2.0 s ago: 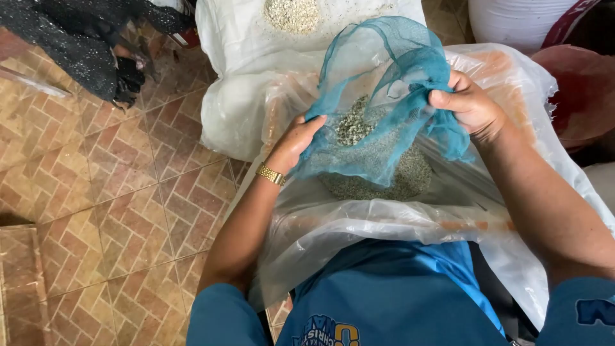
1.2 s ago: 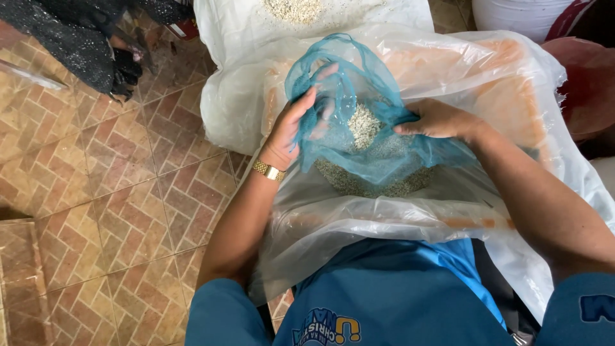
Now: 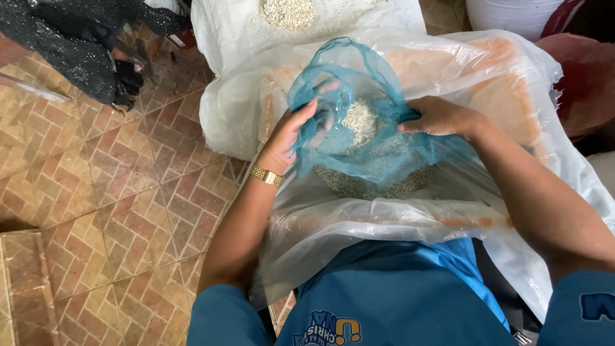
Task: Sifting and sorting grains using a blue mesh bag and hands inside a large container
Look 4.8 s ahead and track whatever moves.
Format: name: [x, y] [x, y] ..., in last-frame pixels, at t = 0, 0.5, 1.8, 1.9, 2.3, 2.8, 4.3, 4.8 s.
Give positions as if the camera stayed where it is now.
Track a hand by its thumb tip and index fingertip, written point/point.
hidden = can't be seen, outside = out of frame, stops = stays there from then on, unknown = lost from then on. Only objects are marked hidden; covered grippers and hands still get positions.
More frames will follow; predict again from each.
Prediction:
blue mesh bag: [356, 115] [368, 119] [362, 106] [355, 112] [346, 112] [302, 85] [298, 92] [307, 100]
pile of sifted grains: [377, 177] [377, 177] [377, 177] [377, 177] [377, 177] [369, 151] [366, 155] [362, 157]
left hand: [318, 97]/[334, 96] [337, 112]/[334, 111] [352, 128]/[349, 98] [360, 141]/[360, 107] [333, 111]/[334, 99] [289, 89]/[282, 75] [281, 91]/[270, 77] [287, 92]/[275, 76]
right hand: [397, 130]/[406, 124] [397, 127]/[386, 118] [385, 119]/[366, 101] [361, 134]/[342, 113] [370, 98]/[353, 80] [384, 120]/[380, 97] [383, 113]/[381, 110] [367, 145]/[372, 139]

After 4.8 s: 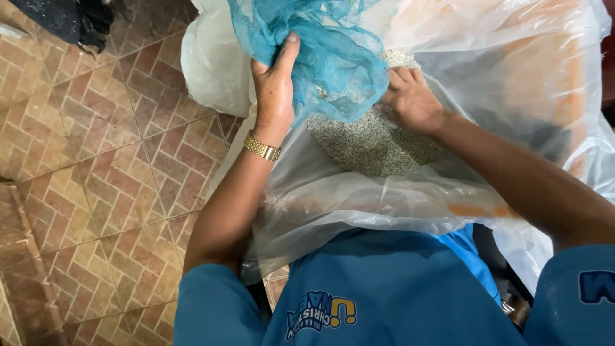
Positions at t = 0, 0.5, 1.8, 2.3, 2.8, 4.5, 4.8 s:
pile of sifted grains: [375, 125] [368, 121] [381, 118] [382, 121] [382, 114] stops
right hand: [377, 110]/[384, 102] [401, 141]/[393, 135] [409, 100]/[418, 106] [398, 107]/[391, 99] [377, 172]/[349, 172] [413, 97]/[390, 95] [387, 98]/[394, 114]

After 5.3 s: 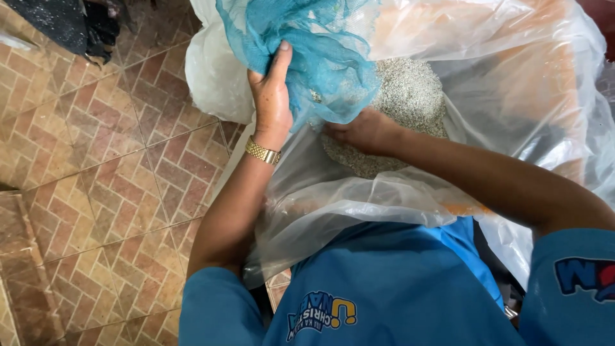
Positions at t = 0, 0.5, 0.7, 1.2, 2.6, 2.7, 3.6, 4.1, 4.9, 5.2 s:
pile of sifted grains: [389, 115] [383, 124] stops
left hand: [286, 47]/[279, 32] [287, 46]/[276, 70] [287, 45]/[286, 52] [288, 47]/[274, 27] [288, 46]/[277, 30] [287, 47]/[278, 33] [287, 47]/[282, 39] [285, 45]/[281, 55] [282, 44]/[280, 49] [283, 45]/[279, 47]
right hand: [348, 131]/[321, 130] [389, 124]/[365, 110] [393, 112]/[390, 119] [346, 114]/[341, 115] [381, 100]/[388, 109] [372, 121]/[386, 126] [392, 85]/[397, 96] [380, 105]/[391, 98] [362, 101]/[373, 101] [353, 97]/[354, 87]

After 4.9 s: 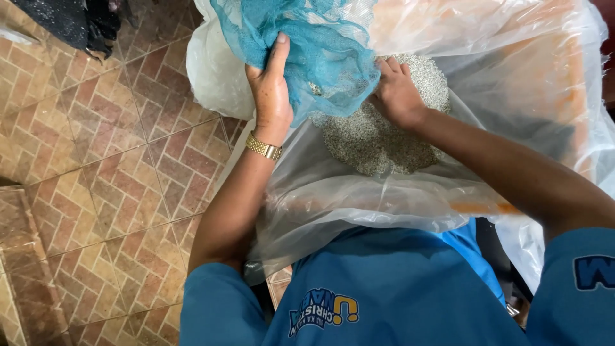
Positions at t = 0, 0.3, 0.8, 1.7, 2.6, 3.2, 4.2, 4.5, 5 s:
left hand: [282, 40]/[280, 45] [283, 41]/[279, 42] [285, 42]/[283, 54] [287, 40]/[281, 41] [288, 43]/[282, 39] [290, 43]/[284, 36] [290, 43]/[275, 31] stops
right hand: [364, 98]/[375, 97] [355, 93]/[356, 83] [365, 109]/[387, 119] [415, 107]/[400, 109] [398, 146]/[413, 144] [418, 120]/[450, 124] [401, 79]/[413, 56] [377, 109]/[389, 75] [357, 125]/[373, 121]

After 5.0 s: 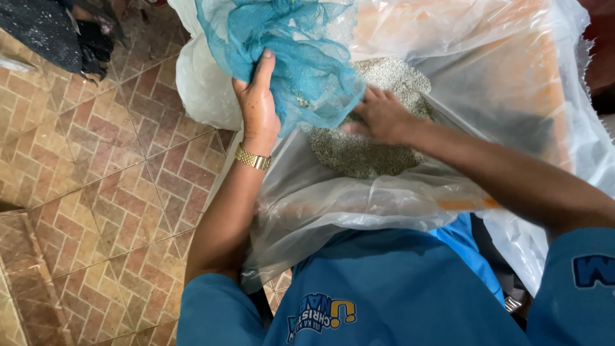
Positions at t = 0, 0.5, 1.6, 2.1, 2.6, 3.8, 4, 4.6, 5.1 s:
blue mesh bag: [286, 58] [283, 62] [285, 58] [281, 59] [279, 60] [269, 56] [268, 56] [258, 50] [252, 49]
left hand: [269, 56]/[259, 47] [266, 60]/[263, 62] [267, 56]/[262, 58] [265, 57]/[257, 44] [264, 58]/[262, 54] [251, 61]/[227, 41] [252, 60]/[232, 42] [243, 55]/[224, 38] [234, 59]/[215, 45]
right hand: [343, 130]/[359, 125] [351, 114]/[350, 109] [369, 144]/[354, 127] [380, 77]/[379, 81] [377, 72]/[370, 66] [335, 107]/[338, 93] [315, 129]/[308, 101] [358, 121]/[353, 115] [329, 94]/[322, 91]

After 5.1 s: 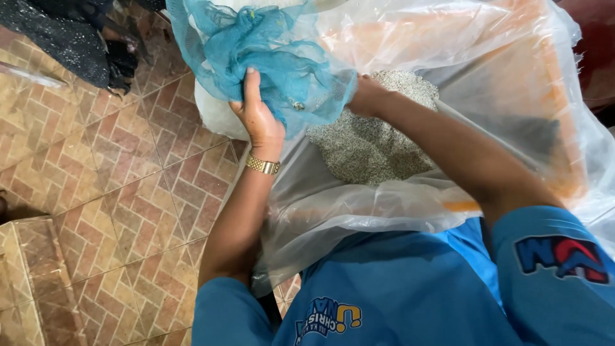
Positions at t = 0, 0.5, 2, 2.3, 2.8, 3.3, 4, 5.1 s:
blue mesh bag: [267, 62] [269, 66] [278, 63] [281, 67] [286, 68] [290, 69] stops
left hand: [250, 72]/[233, 59] [253, 71]/[236, 57] [274, 59]/[254, 50] [272, 61]/[253, 51] [274, 66]/[255, 56] [278, 68]/[257, 57] [278, 66]/[257, 53] [273, 71]/[259, 63]
right hand: [339, 103]/[332, 101] [342, 130]/[337, 120] [367, 148]/[382, 123] [349, 158]/[361, 136] [380, 112]/[380, 111] [375, 113]/[379, 111] [382, 108]/[380, 101] [386, 87]/[380, 86]

